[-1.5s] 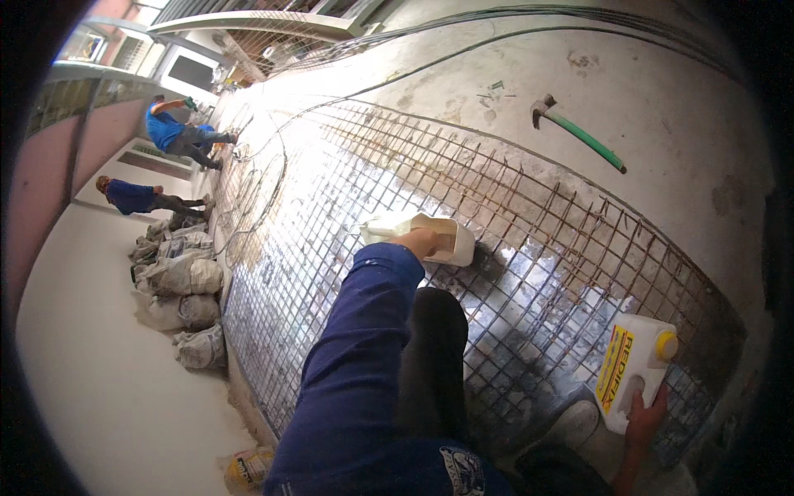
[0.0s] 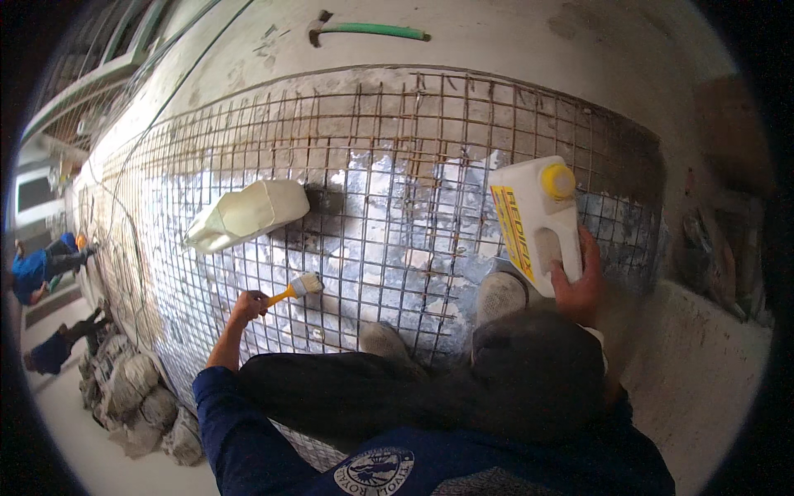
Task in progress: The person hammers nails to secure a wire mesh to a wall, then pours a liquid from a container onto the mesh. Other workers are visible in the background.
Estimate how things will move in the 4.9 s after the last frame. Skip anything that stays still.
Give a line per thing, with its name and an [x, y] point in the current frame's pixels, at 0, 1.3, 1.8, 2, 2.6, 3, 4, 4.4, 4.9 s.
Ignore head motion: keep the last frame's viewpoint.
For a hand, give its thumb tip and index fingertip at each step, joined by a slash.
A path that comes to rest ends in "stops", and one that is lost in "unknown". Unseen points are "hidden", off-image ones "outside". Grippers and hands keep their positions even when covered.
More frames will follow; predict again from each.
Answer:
white Redifix jug with yellow label: [536, 223] [535, 240] [540, 229] [539, 224] [542, 235] [539, 227] [535, 217] [446, 218] [336, 247]
white inner jug plug: hidden hidden hidden hidden hidden hidden [536, 156] [419, 158] [288, 215]
left hand: [265, 299]/[264, 297] [568, 191]/[561, 164] [559, 187]/[554, 162] [556, 204]/[560, 185] [551, 198]/[570, 181] [566, 166]/[546, 140] [320, 324]/[313, 318] [306, 328]/[285, 321] [214, 245]/[214, 225]
right hand: [561, 260]/[579, 226] [549, 260]/[563, 230] [554, 252]/[569, 215] [554, 251]/[568, 213] [549, 258]/[565, 222] [550, 259]/[566, 221] [570, 229]/[572, 187] [495, 214]/[474, 173] [329, 231]/[329, 202]

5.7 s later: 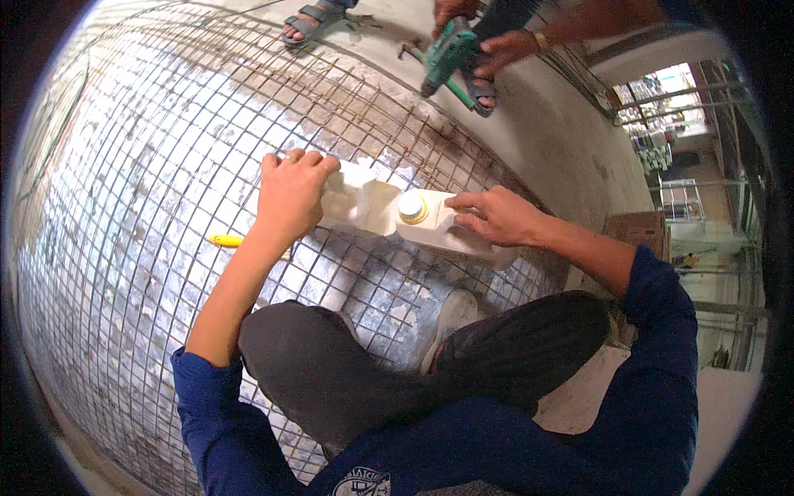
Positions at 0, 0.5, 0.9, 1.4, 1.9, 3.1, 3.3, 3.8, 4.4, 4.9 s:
white Redifix jug with yellow label: [449, 227] [498, 237] [521, 252] [516, 261] [516, 261] [509, 266] [517, 261] [516, 260] [514, 263] [506, 272]
cut-open white plastic jug: [347, 198] [383, 193] [420, 173] stops
white inner jug plug: [411, 206] [499, 199] [530, 231] [527, 250] [528, 251] [526, 256] [535, 251] [531, 253] [528, 259] [523, 264]
left hand: [313, 187]/[330, 170] [355, 203]/[386, 161] [418, 195]/[419, 167] [399, 180]/[402, 156] [406, 187]/[405, 157] [269, 102]/[261, 76] [268, 98]/[261, 82] [397, 158]/[390, 152] [414, 161]/[404, 155] [419, 160]/[410, 148]
right hand: [460, 221]/[450, 207] [521, 244]/[520, 226] [542, 268]/[542, 259] [538, 284]/[541, 273] [540, 286]/[541, 275] [538, 291]/[541, 280] [546, 286]/[544, 275] [542, 287]/[541, 277] [542, 289]/[539, 279] [534, 300]/[534, 294]

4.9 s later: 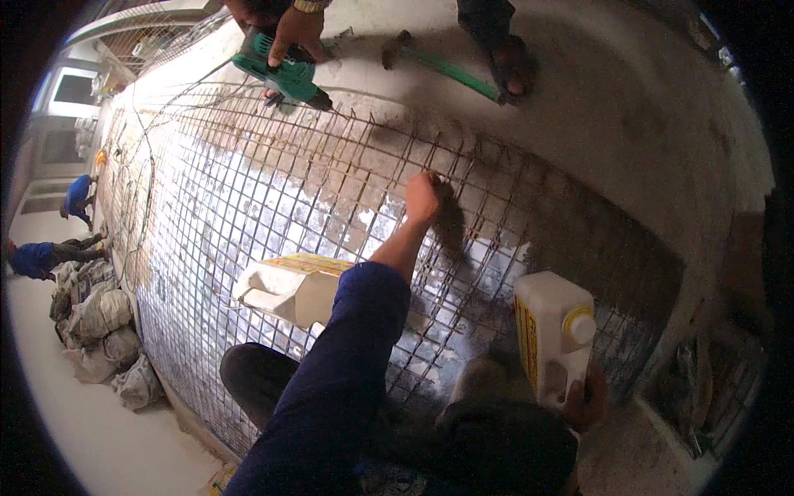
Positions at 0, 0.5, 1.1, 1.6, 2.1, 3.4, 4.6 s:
left hand: [447, 190]/[434, 176] [368, 181]/[353, 159] [356, 181]/[352, 162] [359, 187]/[354, 162] [317, 187]/[327, 163] [333, 177]/[348, 162] [349, 167]/[341, 163]

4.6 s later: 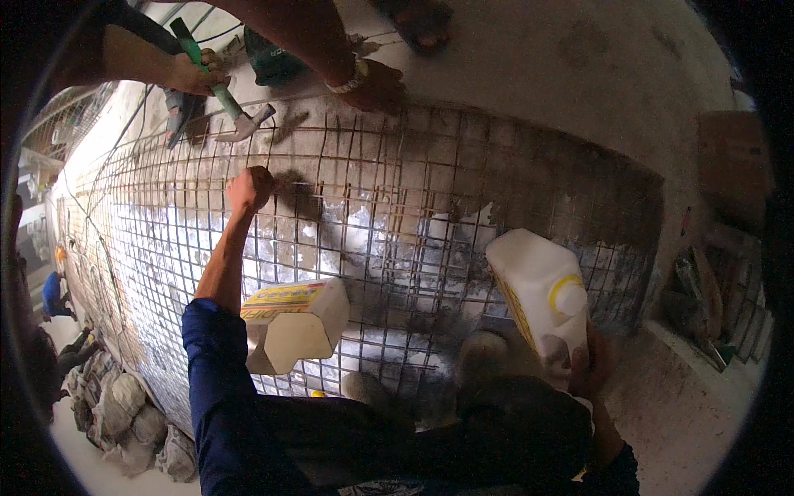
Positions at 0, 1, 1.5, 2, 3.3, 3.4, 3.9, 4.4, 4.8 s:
white inner jug plug: [571, 300] [571, 299] [571, 297] [571, 295] [568, 285] [567, 282] [564, 271] [567, 267] [567, 265]
left hand: [277, 183]/[269, 180] [275, 182]/[269, 182] [278, 182]/[275, 183] [287, 183]/[279, 181] [275, 207]/[274, 181] [260, 245]/[256, 213] [367, 412]/[372, 374] [387, 390]/[391, 360] [427, 272]/[415, 232]
right hand: [580, 352]/[581, 327] [575, 351]/[582, 321] [582, 351]/[585, 321] [583, 349]/[584, 321] [579, 342]/[583, 314] [579, 341]/[583, 312] [578, 333]/[584, 305] stops

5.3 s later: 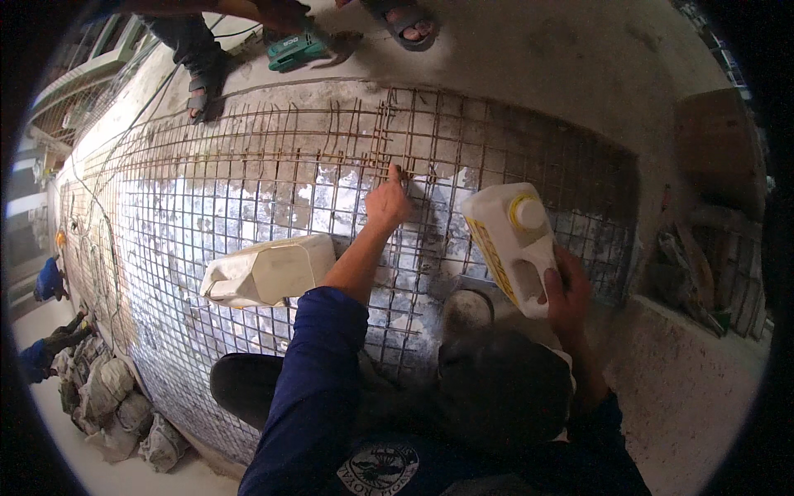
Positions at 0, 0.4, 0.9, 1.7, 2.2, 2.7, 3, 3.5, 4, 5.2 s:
white Redifix jug with yellow label: [512, 246] [514, 246] [520, 237] [397, 283] [397, 273] [436, 252] [447, 260] [451, 267] [450, 269] [447, 273]
cut-open white plastic jug: [269, 272] [269, 272] [269, 272] [289, 266] [301, 257] [279, 256] [284, 251] [272, 258] stops
white inner jug plug: [530, 213] [528, 211] [543, 194] [350, 261] [340, 254] [417, 214] [429, 236] hidden hidden [445, 230]
left hand: [401, 201]/[387, 166] [404, 206]/[393, 165] [208, 325]/[208, 278] [261, 289]/[258, 265] [274, 271]/[275, 255] [270, 280]/[249, 249] [272, 278]/[253, 241] [433, 263]/[426, 223] [425, 263]/[423, 238] [427, 238]/[429, 219]
right hand: [551, 272]/[553, 249] [543, 273]/[549, 246] [550, 270]/[559, 230] [407, 277]/[398, 251] [368, 258]/[371, 234] [465, 250]/[461, 221] [473, 276]/[473, 244] [458, 261]/[459, 237] [458, 265]/[455, 242] [453, 243]/[459, 227]

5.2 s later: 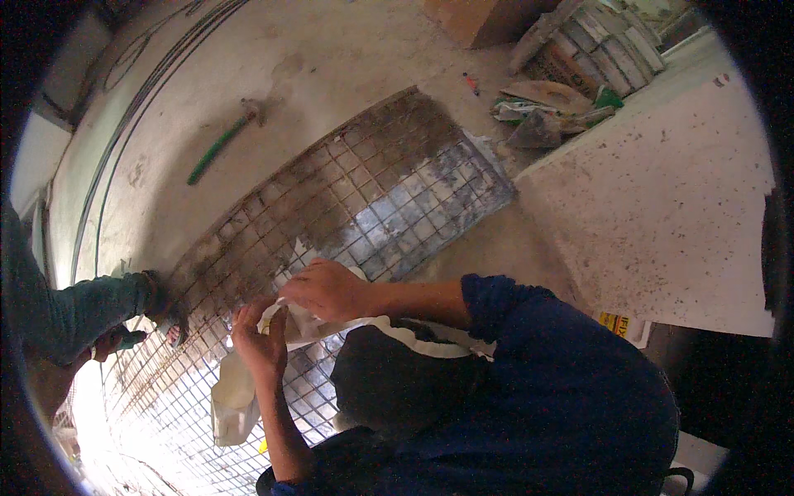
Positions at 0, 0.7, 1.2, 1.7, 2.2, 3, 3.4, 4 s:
white Redifix jug with yellow label: [313, 322] [316, 309] [319, 310] [303, 310] [298, 318] [300, 323] stops
left hand: [280, 315]/[268, 304] [291, 339]/[259, 312] [313, 328]/[266, 316] [276, 333]/[287, 311] [291, 317]/[298, 297] [289, 317]/[299, 291] [284, 324]/[297, 293] [282, 325]/[297, 293]
right hand: [292, 304]/[288, 291] [421, 194]/[416, 176] [370, 306]/[325, 285] [328, 304]/[289, 310] [276, 349]/[254, 348] [259, 368]/[244, 364] [256, 369]/[243, 366] [253, 375]/[241, 368]

